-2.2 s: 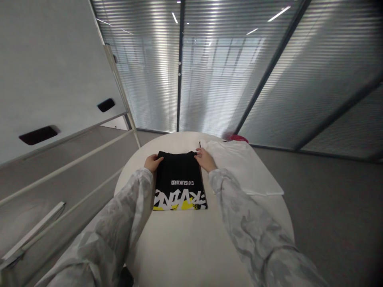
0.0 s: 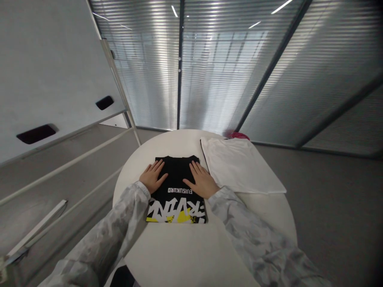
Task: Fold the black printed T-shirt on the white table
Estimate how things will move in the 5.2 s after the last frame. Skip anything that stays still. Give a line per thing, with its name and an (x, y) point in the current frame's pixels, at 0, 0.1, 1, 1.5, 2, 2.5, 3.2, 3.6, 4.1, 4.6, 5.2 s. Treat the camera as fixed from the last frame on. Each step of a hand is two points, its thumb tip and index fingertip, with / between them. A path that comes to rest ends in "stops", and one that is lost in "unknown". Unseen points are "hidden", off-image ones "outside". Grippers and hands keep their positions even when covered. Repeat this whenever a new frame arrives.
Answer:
black printed T-shirt: (177, 189) (177, 189) (177, 189) (177, 189) (177, 189) (177, 189) (176, 176) (176, 149) (177, 188) (182, 185) (182, 185)
left hand: (200, 175)/(198, 163) (203, 177)/(202, 164) (221, 178)/(226, 165) (213, 163)/(214, 153) (206, 177)/(208, 164) (194, 165)/(190, 156) (198, 151)/(194, 150) (190, 164)/(187, 161) (201, 185)/(203, 182) (201, 211)/(201, 179) (213, 186)/(212, 176)
right hand: (216, 180)/(223, 164) (214, 183)/(219, 167) (219, 224)/(219, 193) (227, 241)/(224, 205) (210, 179)/(214, 164) (216, 169)/(226, 157) (225, 147)/(225, 146) (238, 160)/(236, 156) (224, 192)/(218, 181) (214, 202)/(219, 174) (279, 174)/(282, 168)

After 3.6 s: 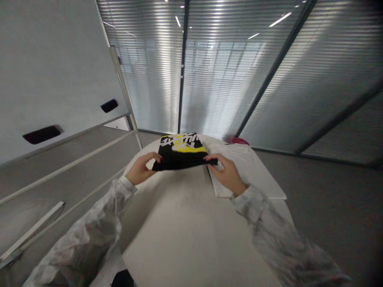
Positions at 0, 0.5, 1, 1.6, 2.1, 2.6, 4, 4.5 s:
black printed T-shirt: (183, 153) (181, 191) (184, 188) stops
left hand: (194, 168)/(191, 165) (204, 189)/(206, 186) (203, 216)/(204, 182) (215, 191)/(215, 180) (249, 189)/(247, 189) (255, 199)/(253, 199) (268, 175)/(266, 162) (265, 162)/(263, 152)
right hand: (241, 165)/(239, 161) (227, 196)/(221, 186) (216, 206)/(221, 178) (281, 180)/(283, 174) (297, 188)/(301, 193) (302, 190)/(305, 194) (274, 159)/(274, 152) (271, 162)/(272, 153)

